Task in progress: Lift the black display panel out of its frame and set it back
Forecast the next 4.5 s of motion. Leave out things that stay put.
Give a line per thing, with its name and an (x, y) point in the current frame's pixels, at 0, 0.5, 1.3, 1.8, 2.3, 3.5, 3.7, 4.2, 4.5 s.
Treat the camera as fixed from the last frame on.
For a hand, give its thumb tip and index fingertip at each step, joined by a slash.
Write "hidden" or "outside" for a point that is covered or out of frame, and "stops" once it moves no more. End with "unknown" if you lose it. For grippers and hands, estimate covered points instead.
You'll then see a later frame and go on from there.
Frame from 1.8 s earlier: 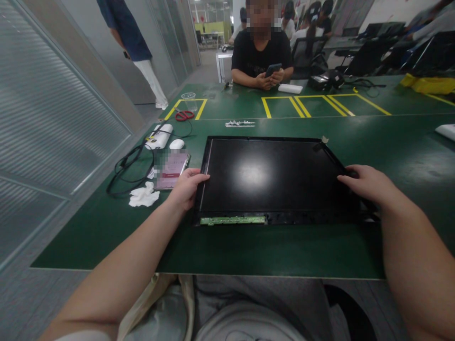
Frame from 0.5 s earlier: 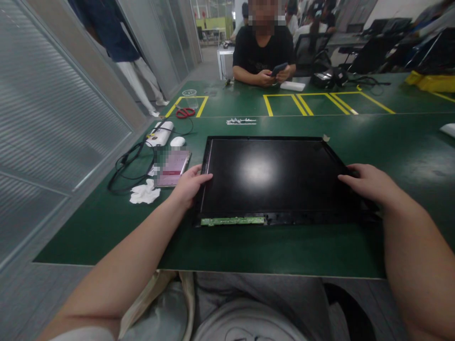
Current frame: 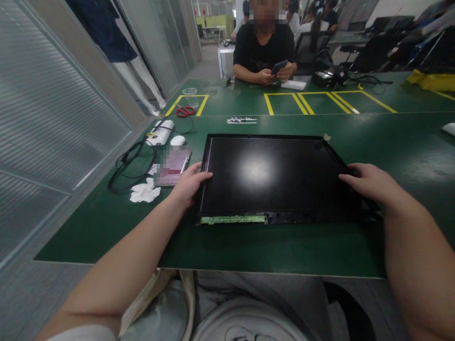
right hand: (337, 175)/(342, 172) (337, 175)/(343, 171) (349, 171)/(344, 169) (347, 171)/(336, 173) (342, 172)/(331, 167) (345, 172)/(339, 162) (345, 171)/(336, 159) (343, 173)/(335, 160) (339, 173)/(331, 162)

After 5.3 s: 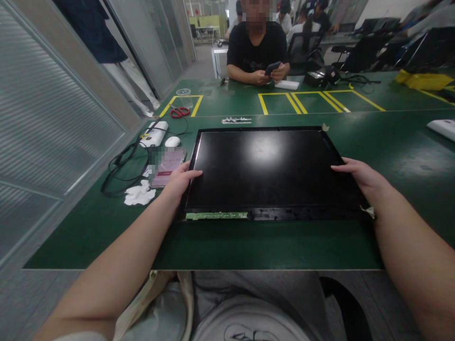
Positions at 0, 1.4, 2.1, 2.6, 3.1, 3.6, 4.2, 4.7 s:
left hand: (204, 174)/(201, 163) (204, 174)/(201, 162) (204, 174)/(201, 163) (204, 173)/(200, 162) (204, 175)/(203, 164) (201, 170)/(204, 162) (204, 167)/(191, 157) (199, 162)/(201, 157)

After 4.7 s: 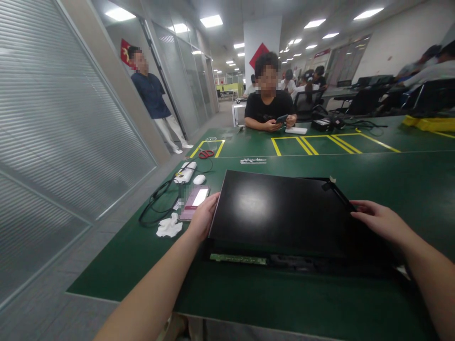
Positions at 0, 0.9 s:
left hand: (223, 199)/(224, 195) (226, 203)/(225, 184)

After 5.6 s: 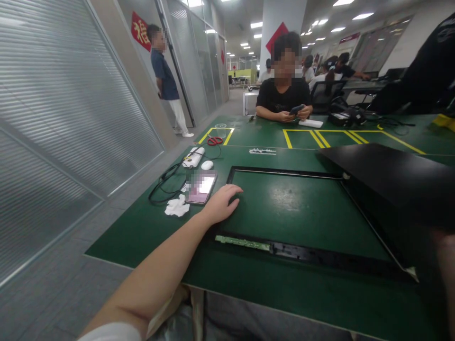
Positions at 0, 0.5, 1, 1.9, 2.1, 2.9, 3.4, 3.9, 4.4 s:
black display panel: hidden hidden (296, 192) (285, 193) (285, 194) (290, 199) stops
left hand: (238, 200)/(244, 194) (224, 177)/(230, 178) (221, 183)/(226, 174) (222, 191)/(228, 173) (223, 193)/(229, 175) (230, 200)/(231, 184) (232, 198)/(229, 187) (234, 190)/(230, 187) (229, 186)/(228, 186)

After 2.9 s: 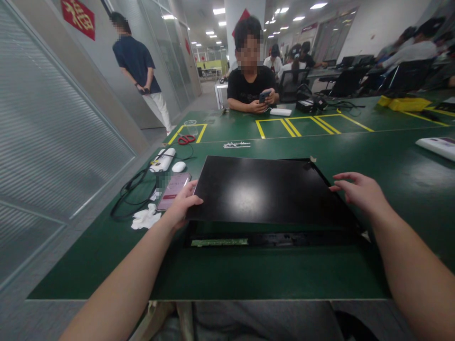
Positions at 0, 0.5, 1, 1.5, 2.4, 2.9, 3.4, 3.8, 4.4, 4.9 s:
left hand: (203, 201)/(204, 184) (206, 199)/(203, 188) (207, 190)/(204, 187) (202, 187)/(202, 187) (205, 191)/(203, 183) (208, 193)/(203, 185) stops

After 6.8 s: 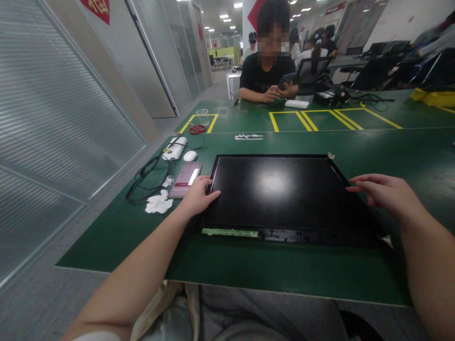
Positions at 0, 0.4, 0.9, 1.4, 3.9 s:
left hand: (219, 192)/(215, 186) (219, 193)/(215, 187) (219, 193)/(215, 186) (217, 193)/(215, 185) (212, 183)/(213, 173)
right hand: (357, 184)/(350, 183) (356, 184)/(350, 183) (355, 185)/(351, 183) (354, 184)/(351, 182) (345, 189)/(346, 179)

